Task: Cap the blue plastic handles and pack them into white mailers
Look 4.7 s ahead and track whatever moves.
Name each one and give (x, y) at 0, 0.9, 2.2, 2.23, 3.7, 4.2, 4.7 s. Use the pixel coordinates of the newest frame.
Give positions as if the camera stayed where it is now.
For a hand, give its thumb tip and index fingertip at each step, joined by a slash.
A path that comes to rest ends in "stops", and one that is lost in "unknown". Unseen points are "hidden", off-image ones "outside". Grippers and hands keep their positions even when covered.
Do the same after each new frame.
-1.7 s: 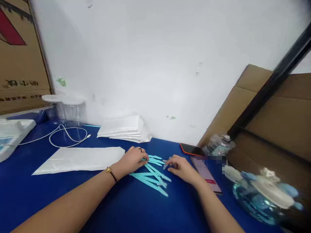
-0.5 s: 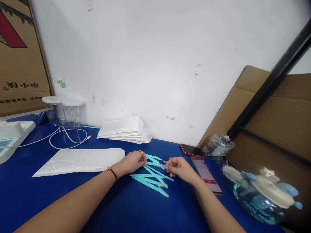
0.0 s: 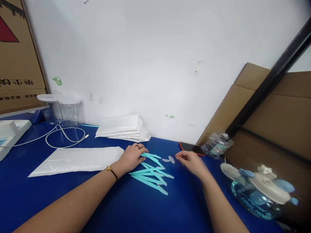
blue plastic handle: (152, 159) (152, 157) (157, 158) (158, 159) (154, 156) (155, 164) (152, 166)
left hand: (145, 158)/(148, 154) (145, 156)/(144, 157) (148, 159)/(148, 160) (149, 160)/(148, 161) (148, 158)/(145, 158) (149, 160)/(147, 161) (142, 155)/(142, 155)
right hand: (177, 159)/(175, 159) (173, 163)/(173, 163) (169, 161)/(165, 156) (168, 162)/(165, 157) (169, 159)/(170, 158) (165, 164)/(165, 162) (168, 162)/(168, 163)

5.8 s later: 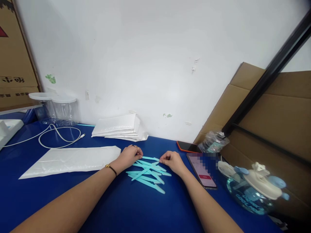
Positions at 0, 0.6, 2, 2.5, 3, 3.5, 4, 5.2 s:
white padded mailer: (71, 161) (71, 161) (71, 161) (71, 161) (94, 157) (150, 208) outside (185, 213)
bunch of blue plastic handles: (149, 174) (150, 174) (159, 187) (195, 227) (211, 197) (251, 144) (185, 158) hidden
left hand: (141, 157)/(141, 158) (145, 184)/(148, 158) (169, 183)/(163, 189) outside/(165, 209) (112, 163)/(117, 142) (157, 179)/(176, 160) outside/(165, 178) (169, 213)/(166, 190)
right hand: (161, 161)/(161, 161) (153, 189)/(154, 156) (152, 178)/(147, 164) (192, 202)/(187, 205) (200, 175)/(198, 179) (249, 96)/(216, 118) (163, 161)/(160, 160) (196, 128)/(188, 134)

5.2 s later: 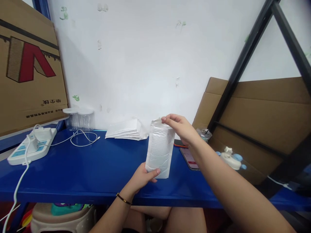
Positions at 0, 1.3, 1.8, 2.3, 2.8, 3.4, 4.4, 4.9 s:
white padded mailer: (160, 150) (150, 161) (166, 145) (162, 140) stops
white padded mailer: (122, 127) (122, 127) (122, 127) (122, 127) (123, 128) (139, 140) (129, 134) (131, 125)
left hand: (160, 170)/(160, 163) (136, 148)/(139, 156) (150, 144)/(149, 145) (142, 139)/(139, 137) (119, 129)/(130, 130) (144, 134)/(139, 129) (137, 132)/(130, 123) (134, 119)/(137, 115)
right hand: (164, 119)/(164, 123) (173, 163)/(166, 157) (178, 142)/(179, 139) (155, 128)/(155, 128) (136, 131)/(135, 130) (154, 154)/(155, 140) (152, 161)/(148, 152) (149, 161)/(145, 152)

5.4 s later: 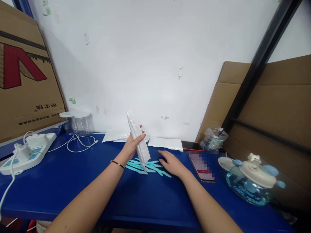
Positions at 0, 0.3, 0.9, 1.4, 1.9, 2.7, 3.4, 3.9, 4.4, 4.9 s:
white padded mailer: (138, 141) (143, 135) (96, 155) (89, 157) stops
bunch of blue plastic handles: (147, 168) (147, 168) (147, 168) (151, 162) (143, 155) stops
left hand: (144, 135)/(141, 126) (151, 137)/(146, 124) (101, 164)/(110, 141) (149, 174)/(153, 156) (153, 163)/(153, 162) (146, 150)/(147, 148) (141, 151)/(140, 151) (149, 155)/(147, 158) (143, 150)/(143, 149) (147, 150)/(146, 152)
right hand: (160, 159)/(158, 151) (152, 177)/(152, 154) (157, 164)/(154, 155) (157, 181)/(154, 153) (161, 161)/(161, 160) (167, 153)/(168, 153) (170, 155)/(172, 156) (163, 162)/(166, 162) (172, 173)/(174, 170) (166, 157)/(167, 158)

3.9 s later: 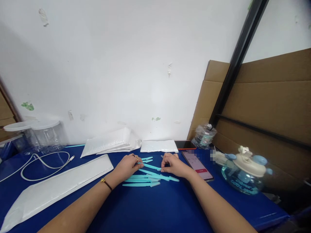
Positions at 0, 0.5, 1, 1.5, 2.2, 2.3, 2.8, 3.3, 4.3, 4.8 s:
left hand: (145, 165)/(142, 168) (136, 160)/(136, 159) (141, 159)/(140, 162) (131, 159)/(131, 160) (143, 166)/(140, 170) (143, 164)/(140, 167) (135, 161)/(134, 160) (143, 170)/(139, 172) (143, 178)/(139, 177) (135, 163)/(133, 161)
right hand: (161, 170)/(164, 170) (173, 183)/(174, 177) (164, 164)/(165, 165) (165, 163)/(168, 162) (160, 168)/(162, 167) (160, 166)/(162, 166) (164, 161)/(166, 160) (155, 175)/(157, 171) (156, 179)/(158, 178) (165, 162)/(167, 162)

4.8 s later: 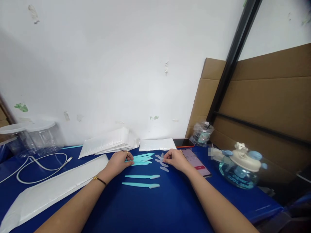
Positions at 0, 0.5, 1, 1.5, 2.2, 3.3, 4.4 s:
blue plastic handle: (141, 185) (141, 185) (141, 185) (147, 172) (143, 167) (143, 182) (143, 182)
blue plastic handle: (142, 177) (147, 174) (144, 167) (144, 167) (144, 167) (144, 167) (145, 172)
left hand: (133, 162)/(132, 160) (141, 175)/(139, 174) (140, 176)/(138, 170) (142, 173)/(138, 174) (142, 164)/(138, 165) (141, 173)/(141, 171) (139, 171)/(137, 172)
right hand: (164, 160)/(166, 161) (155, 177)/(159, 175) (163, 161)/(165, 163) (156, 172)/(156, 173) (163, 156)/(163, 158) (164, 166)/(164, 168) (162, 172)/(161, 172)

